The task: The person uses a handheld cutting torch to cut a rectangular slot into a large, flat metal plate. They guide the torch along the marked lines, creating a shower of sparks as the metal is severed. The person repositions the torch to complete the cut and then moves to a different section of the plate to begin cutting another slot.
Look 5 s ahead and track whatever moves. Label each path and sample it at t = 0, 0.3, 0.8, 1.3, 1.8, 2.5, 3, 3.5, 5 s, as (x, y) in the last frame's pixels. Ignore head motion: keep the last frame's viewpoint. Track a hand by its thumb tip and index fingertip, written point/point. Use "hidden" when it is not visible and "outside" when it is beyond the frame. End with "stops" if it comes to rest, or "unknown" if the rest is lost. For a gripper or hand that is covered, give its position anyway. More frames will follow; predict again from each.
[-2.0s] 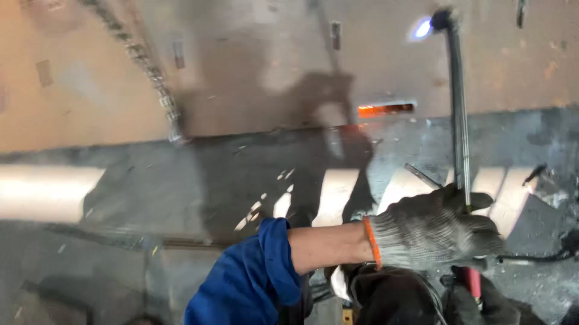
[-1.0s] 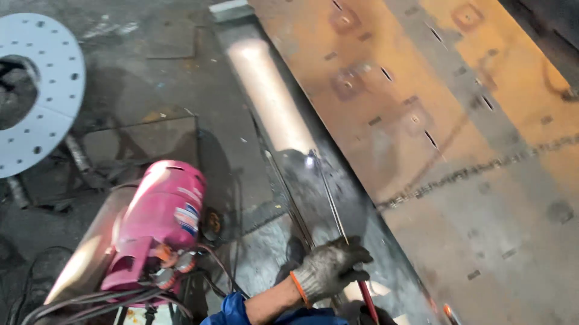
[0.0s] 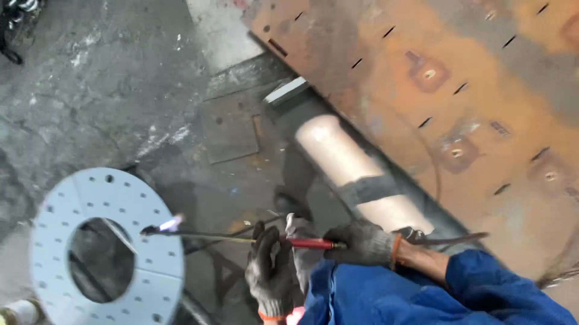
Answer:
cutting torch with red handle: (242, 240) (240, 286) (229, 257) outside outside outside outside outside outside
left hand: (287, 248)/(275, 240) (326, 292)/(309, 268) outside outside outside outside outside outside outside
right hand: (329, 258)/(328, 244) outside/(383, 310) outside (527, 123)/(511, 108) (456, 141)/(471, 146) outside/(577, 178) outside outside/(578, 241) outside/(574, 235)

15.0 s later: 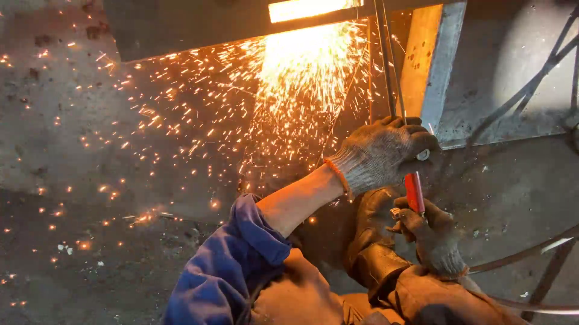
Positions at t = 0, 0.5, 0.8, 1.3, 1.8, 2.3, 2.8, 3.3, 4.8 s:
left hand: (425, 167)/(435, 147) (421, 167)/(432, 146) (421, 169)/(432, 144) (424, 168)/(432, 145) (426, 169)/(433, 145) (423, 167)/(431, 146) (425, 167)/(431, 147) (420, 168)/(429, 147) (414, 166)/(421, 145)

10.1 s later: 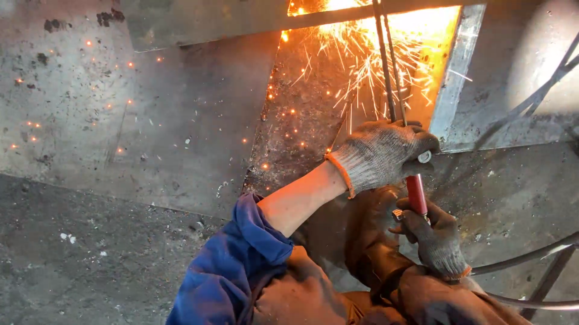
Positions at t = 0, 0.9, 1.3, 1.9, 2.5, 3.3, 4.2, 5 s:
cutting torch with red handle: (396, 108) (399, 110) (400, 110) (398, 110) (383, 114) (379, 109) (356, 119) (352, 155)
left hand: (425, 169)/(432, 150) (429, 172)/(430, 156) (425, 171)/(428, 156) (426, 170)/(429, 154) (416, 176)/(409, 161) (439, 170)/(445, 147) (415, 188)/(422, 166) (365, 189)/(362, 188)
right hand: (405, 212)/(400, 204) (408, 215)/(403, 206) (408, 215)/(403, 205) (405, 215)/(399, 206) (391, 219)/(391, 207) (408, 204)/(398, 185) (388, 217)/(389, 204) (374, 241)/(361, 250)

